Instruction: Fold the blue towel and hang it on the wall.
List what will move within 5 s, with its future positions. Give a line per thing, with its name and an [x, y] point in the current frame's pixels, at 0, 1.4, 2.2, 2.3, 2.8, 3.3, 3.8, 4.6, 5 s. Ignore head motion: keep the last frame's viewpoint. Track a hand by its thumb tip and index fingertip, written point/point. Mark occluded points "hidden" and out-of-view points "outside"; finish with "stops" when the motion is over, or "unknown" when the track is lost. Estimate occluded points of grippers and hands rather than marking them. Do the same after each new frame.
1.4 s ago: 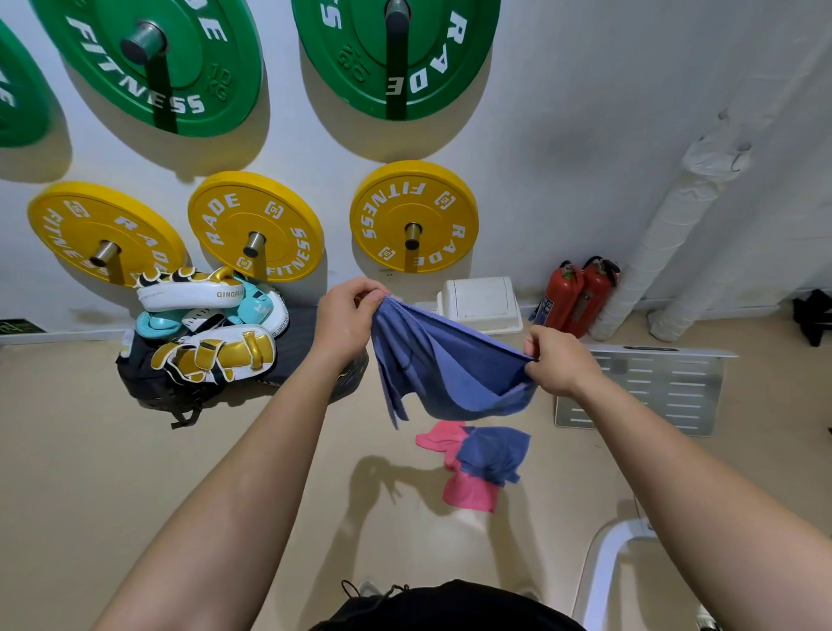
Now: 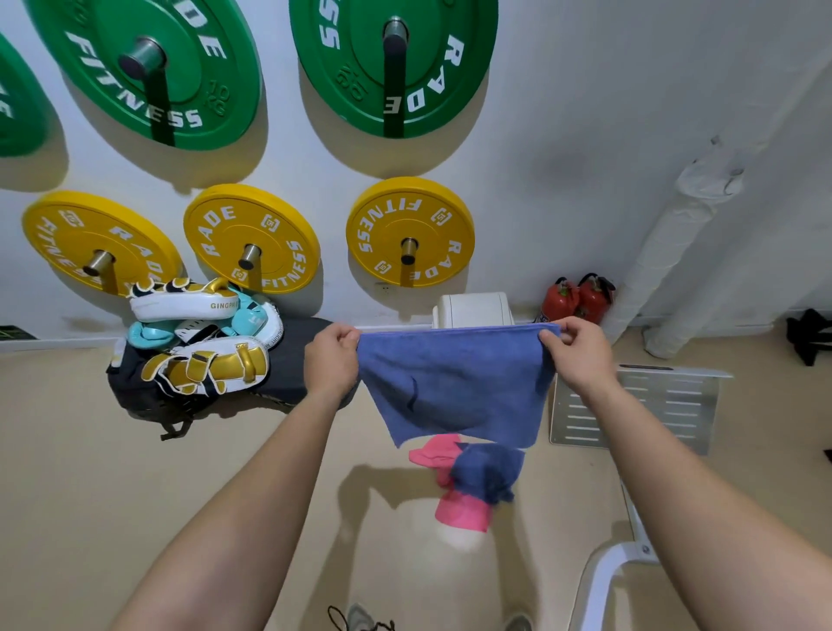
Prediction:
blue towel: [458, 380] [421, 447] [431, 450] [422, 445] [447, 428] [443, 391] [431, 406] [475, 340] [463, 352]
left hand: [351, 333]/[359, 337] [408, 413]/[420, 408] [383, 401]/[393, 399] [384, 395]/[395, 393] [383, 393]/[392, 391] [391, 348]/[394, 346] [440, 358]/[451, 353] [431, 413]/[420, 419] [377, 361]/[368, 375]
right hand: [542, 333]/[545, 339] [461, 399]/[464, 378] [466, 424]/[446, 434] [472, 423]/[458, 436] [469, 404]/[470, 399] [478, 355]/[474, 351] [445, 382]/[444, 360] [483, 257]/[474, 261] [560, 291]/[562, 299]

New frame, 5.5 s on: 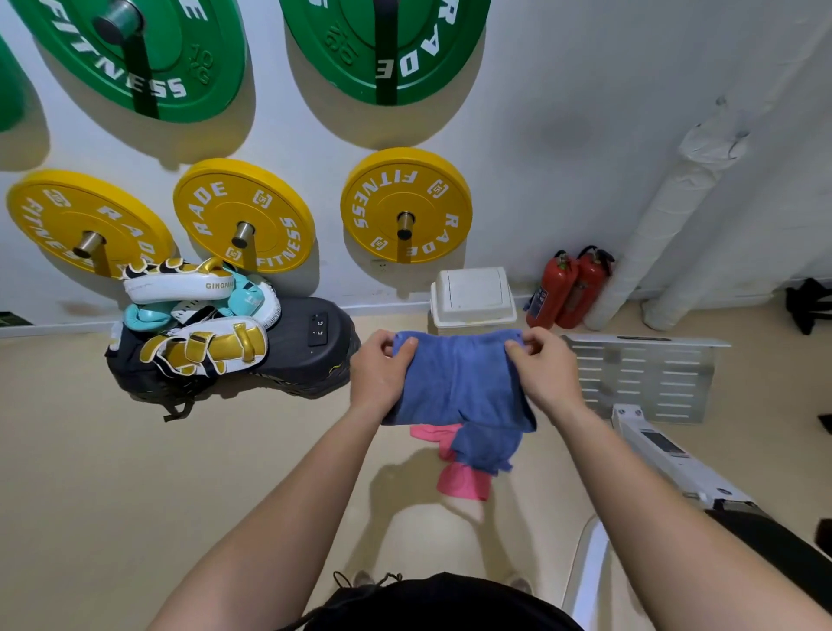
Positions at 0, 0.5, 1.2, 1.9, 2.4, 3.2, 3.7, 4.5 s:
blue towel: [459, 379] [452, 401] [438, 394] [466, 385] [518, 378] [606, 355] [689, 204] outside
left hand: [411, 339]/[402, 355] [450, 367]/[458, 369] [416, 373]/[432, 366] [452, 368]/[436, 358] [491, 370]/[463, 347] [588, 328]/[585, 317] [668, 180]/[663, 173] outside
right hand: [511, 345]/[512, 349] [452, 377]/[463, 372] [460, 410]/[467, 343] [491, 351]/[489, 352] [544, 387]/[547, 364] [631, 352]/[643, 341] [722, 175]/[732, 165] outside

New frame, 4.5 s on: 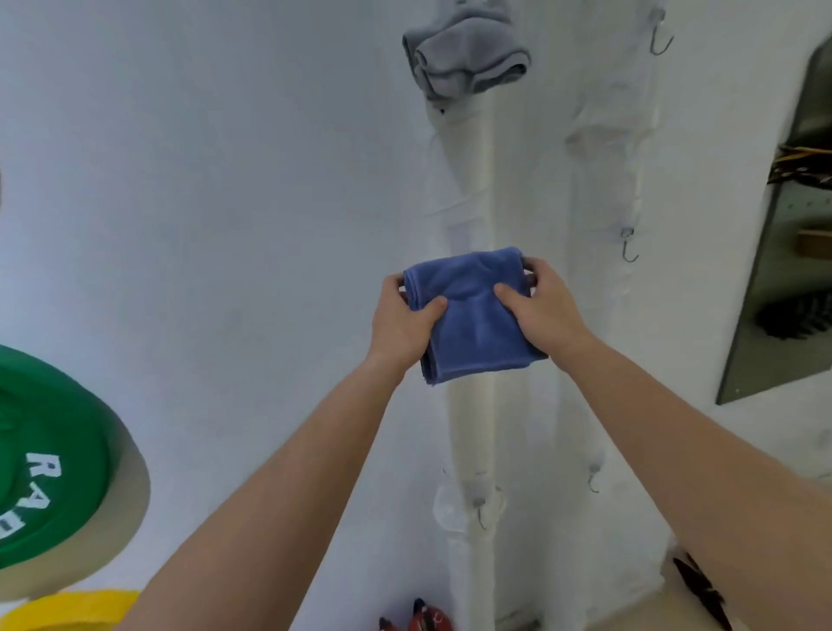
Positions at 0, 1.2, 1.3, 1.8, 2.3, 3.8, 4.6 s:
blue towel: [472, 315] [487, 299] [487, 302] [480, 299] [481, 300] [482, 302] [470, 316]
left hand: [441, 297]/[418, 280] [474, 296]/[469, 265] [475, 298]/[469, 268] [470, 295]/[466, 271] [459, 304]/[462, 278] [472, 291]/[458, 266] [238, 493]/[241, 426]
right hand: [499, 283]/[508, 261] [489, 302]/[486, 269] [490, 299]/[483, 274] [486, 305]/[484, 279] [487, 304]/[486, 280] [502, 292]/[503, 279] [337, 468]/[367, 405]

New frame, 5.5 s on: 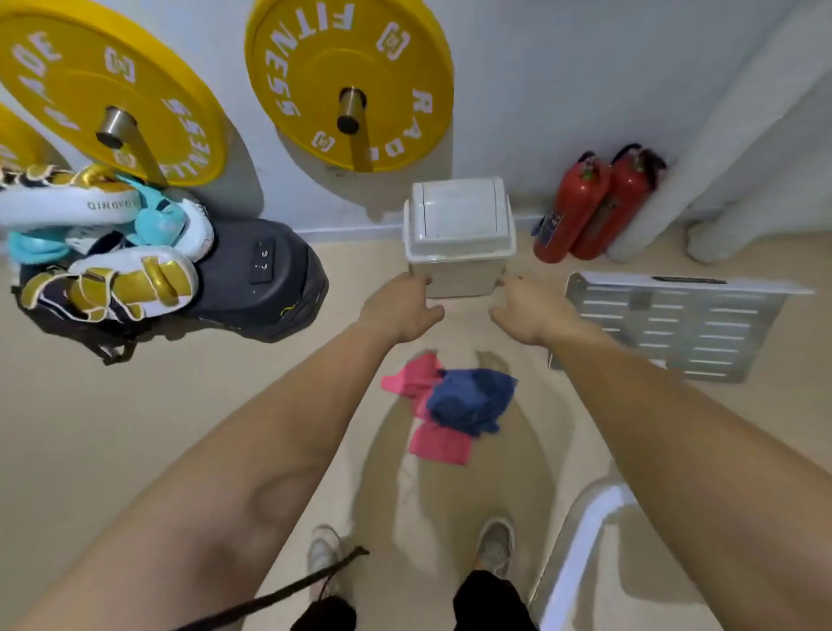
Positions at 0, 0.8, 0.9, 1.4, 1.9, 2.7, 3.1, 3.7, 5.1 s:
blue towel: [469, 399] [466, 398] [464, 398] [441, 404] [320, 397] hidden hidden hidden [72, 342]
left hand: [438, 307]/[425, 282] [440, 409]/[445, 388] [435, 401]/[444, 391] [434, 381]/[442, 381] [359, 297]/[377, 273] [74, 150]/[77, 37] outside outside/[10, 5] outside
right hand: [494, 309]/[497, 286] [463, 428]/[465, 405] [470, 421]/[464, 416] [452, 410]/[458, 389] [387, 318]/[394, 317] [142, 91]/[103, 136] outside/[29, 25] outside [465, 245]/[494, 294]

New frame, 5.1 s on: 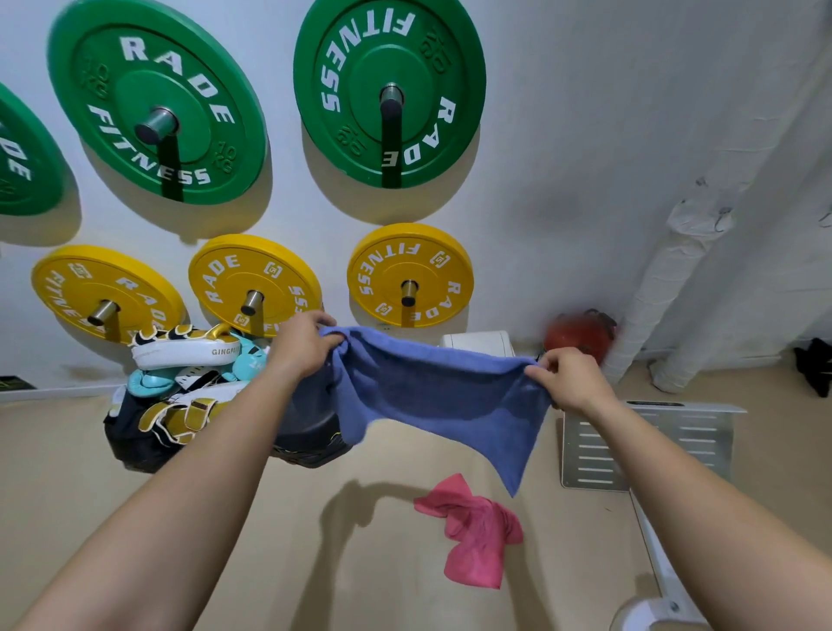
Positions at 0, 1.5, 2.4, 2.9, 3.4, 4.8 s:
blue towel: [442, 390] [458, 456] [453, 458] [417, 420] [396, 426] [391, 395]
left hand: [341, 333]/[335, 329] [413, 396]/[417, 387] [423, 381]/[433, 373] [393, 354]/[406, 358] [391, 355]/[404, 361] [319, 324]/[329, 323]
right hand: [529, 368]/[542, 384] [445, 383]/[450, 388] [432, 377]/[435, 382] [429, 424]/[448, 429] [405, 400]/[417, 398] [494, 427]/[487, 416]

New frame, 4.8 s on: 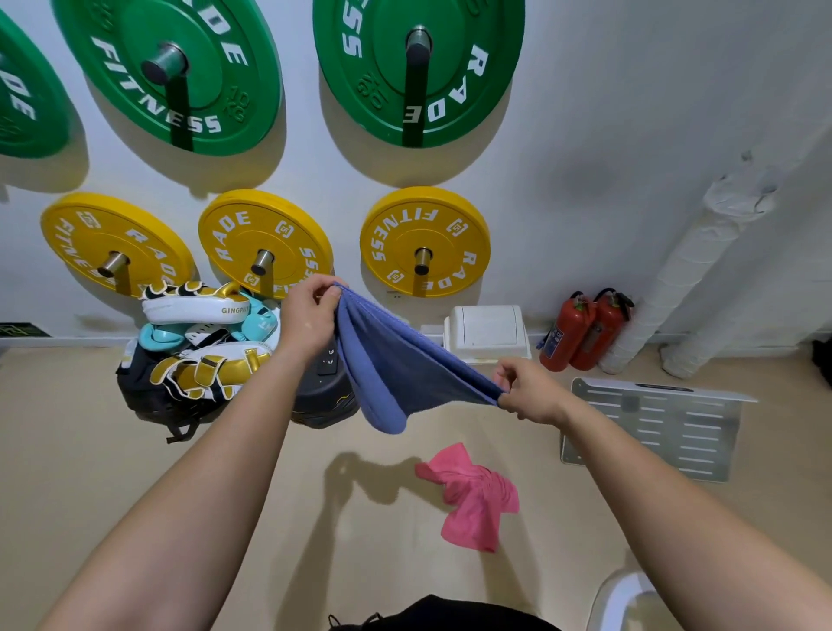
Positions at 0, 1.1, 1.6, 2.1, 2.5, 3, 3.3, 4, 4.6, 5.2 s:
blue towel: [406, 364] [452, 357] [455, 408] [439, 457] [436, 440] [425, 446] [428, 452] [431, 460] [441, 452] [449, 405]
left hand: [334, 288]/[345, 286] [328, 300]/[333, 296] [386, 360]/[395, 362] [432, 397]/[440, 391] [439, 403]/[441, 390] [408, 405]/[421, 402] [409, 414]/[423, 411] [384, 408]/[392, 405] [381, 392]/[389, 391] [409, 371]/[415, 367]
right hand: [509, 403]/[503, 392] [541, 312]/[539, 310] [502, 357]/[503, 363] [447, 405]/[444, 395] [456, 411]/[442, 392] [445, 426]/[446, 415] [456, 441]/[451, 436] [469, 435]/[456, 444] [452, 434]/[467, 433] [496, 396]/[485, 394]

